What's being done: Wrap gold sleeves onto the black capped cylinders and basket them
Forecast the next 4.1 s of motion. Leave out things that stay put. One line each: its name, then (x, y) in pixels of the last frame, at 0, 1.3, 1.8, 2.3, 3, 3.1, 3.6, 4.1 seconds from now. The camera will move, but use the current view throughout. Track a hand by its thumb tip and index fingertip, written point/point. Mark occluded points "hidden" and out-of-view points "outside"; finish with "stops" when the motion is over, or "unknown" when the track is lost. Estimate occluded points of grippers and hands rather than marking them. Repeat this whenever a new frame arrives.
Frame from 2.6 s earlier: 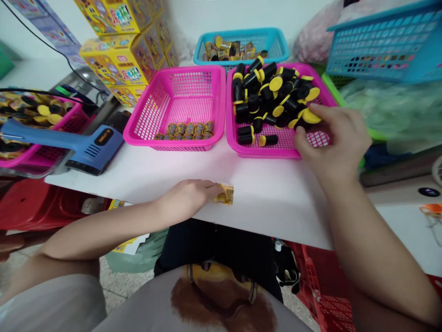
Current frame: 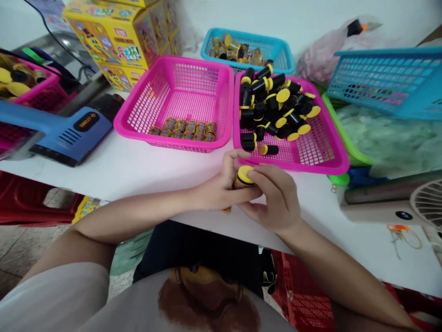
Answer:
black cylinder with yellow cap: (244, 177) (185, 107) hidden hidden hidden hidden hidden hidden
gold printed sleeve: (240, 184) (184, 111) hidden hidden hidden hidden hidden hidden
black cylinder with yellow cap: hidden hidden (292, 132) (299, 138) (293, 142) (293, 142) (298, 142) (301, 151)
gold printed sleeve: hidden hidden hidden hidden (224, 206) (218, 189) (236, 176) (258, 160)
gold printed sleeve: hidden hidden hidden hidden (224, 209) (219, 191) stops
gold printed sleeve: (227, 209) (227, 209) (227, 209) (227, 209) (224, 219) (219, 219) stops
left hand: (259, 192)/(254, 158) (203, 122)/(191, 107) (168, 119)/(160, 117) (216, 175)/(223, 172) (219, 217)/(225, 215) (216, 204)/(225, 204) (220, 179)/(237, 164) (258, 158)/(257, 134)
right hand: (237, 192)/(243, 176) (267, 150)/(263, 141) (281, 139)/(297, 129) (288, 147)/(304, 122) (285, 147)/(292, 131) (285, 147)/(291, 132) (289, 148)/(298, 132) (305, 159)/(313, 144)

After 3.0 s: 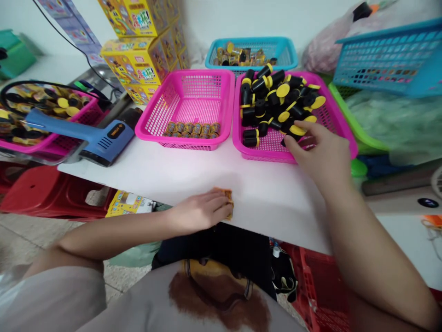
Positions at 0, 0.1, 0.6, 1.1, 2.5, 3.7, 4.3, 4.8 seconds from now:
black cylinder with yellow cap: (295, 134) (295, 134) (296, 133) (291, 139) (263, 168) (247, 169) (243, 144) (219, 117)
gold printed sleeve: (227, 196) (222, 182) (236, 170) (255, 152) (242, 167) (244, 175) (240, 149) (219, 119)
gold printed sleeve: (227, 199) (222, 184) (220, 181) stops
left hand: (222, 206)/(229, 205) (220, 195)/(229, 196) (221, 171)/(235, 155) (254, 149)/(254, 128) (253, 177)/(250, 136) (263, 188)/(258, 155) (249, 151)/(246, 138) (226, 119)/(223, 114)
right hand: (286, 139)/(294, 124) (286, 139)/(293, 125) (287, 139)/(297, 123) (293, 144)/(303, 131) (267, 179)/(267, 157) (238, 185)/(238, 163) (260, 161)/(269, 137) unknown

